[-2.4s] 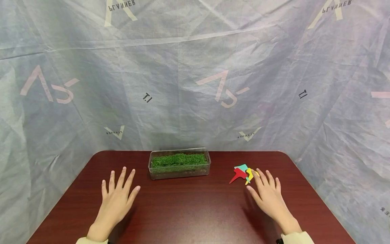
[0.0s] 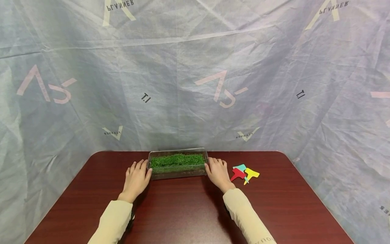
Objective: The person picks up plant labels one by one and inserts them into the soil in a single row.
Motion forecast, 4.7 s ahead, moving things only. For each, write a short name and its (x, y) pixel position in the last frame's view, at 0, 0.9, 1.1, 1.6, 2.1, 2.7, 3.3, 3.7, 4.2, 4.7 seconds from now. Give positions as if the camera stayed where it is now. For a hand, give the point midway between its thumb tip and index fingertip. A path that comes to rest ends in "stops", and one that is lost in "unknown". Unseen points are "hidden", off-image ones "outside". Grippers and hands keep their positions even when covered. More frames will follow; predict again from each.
clear plastic planter with green grass: (178, 164) (179, 165) (178, 164) (178, 165) (178, 165) (180, 168) (181, 171) (182, 174) (184, 178) (187, 183)
left hand: (149, 165) (151, 163) (151, 163) (151, 163) (151, 164) (151, 167) (152, 171) (153, 174) (154, 178) (155, 182)
right hand: (207, 162) (207, 160) (207, 159) (207, 159) (207, 161) (208, 164) (211, 168) (212, 171) (215, 175) (219, 182)

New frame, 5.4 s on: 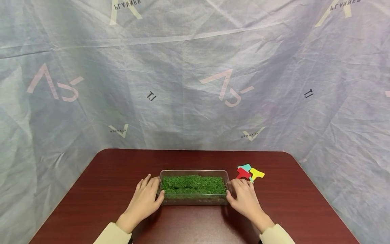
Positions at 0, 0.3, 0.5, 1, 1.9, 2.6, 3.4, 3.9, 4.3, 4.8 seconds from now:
left hand: (163, 187) (164, 190) (165, 190) (166, 190) (164, 178) stops
right hand: (228, 189) (230, 191) (231, 191) (233, 192) (239, 174) (243, 170) (244, 171) (244, 174) stops

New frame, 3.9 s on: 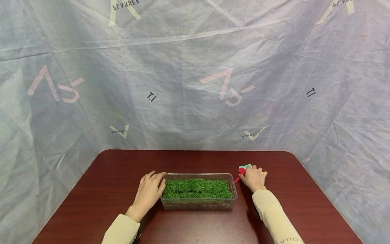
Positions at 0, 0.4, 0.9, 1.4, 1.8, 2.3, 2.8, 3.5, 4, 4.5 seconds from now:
red T-shaped plant label: (242, 174) (242, 174) (242, 174) (242, 175) (243, 174) (243, 168) (243, 163) (237, 158) (227, 156) (214, 157)
right hand: (245, 174) (245, 175) (245, 176) (245, 172) (246, 171) (246, 164) (246, 161) (239, 156) (229, 154) (215, 156)

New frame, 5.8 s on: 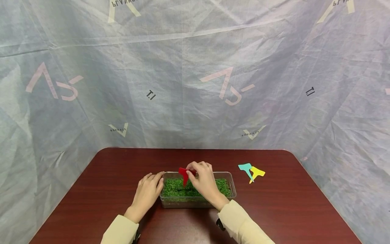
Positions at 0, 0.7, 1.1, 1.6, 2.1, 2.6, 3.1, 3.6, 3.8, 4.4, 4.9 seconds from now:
red T-shaped plant label: (185, 174) (179, 179) (178, 180) stops
right hand: (187, 171) (180, 176) (178, 178) stops

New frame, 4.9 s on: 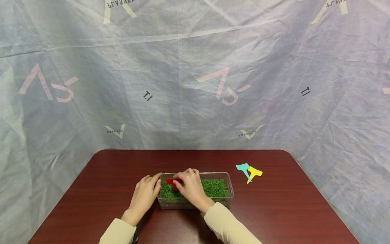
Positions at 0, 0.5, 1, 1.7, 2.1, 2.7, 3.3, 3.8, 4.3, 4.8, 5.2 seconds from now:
right hand: (173, 181) (173, 180) (183, 173) (208, 165) (227, 162) (241, 165) (244, 167) stops

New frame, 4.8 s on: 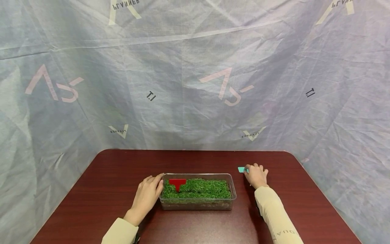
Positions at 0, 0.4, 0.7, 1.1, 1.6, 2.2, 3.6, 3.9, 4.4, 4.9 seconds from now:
teal T-shaped plant label: (244, 170) (244, 173) (244, 173) (243, 173) (243, 173) (242, 170) (234, 158) (229, 157) (217, 161) (208, 169)
right hand: (245, 171) (247, 171) (247, 169) (246, 169) (246, 168) (247, 165) (238, 156) (234, 154) (222, 159) (212, 167)

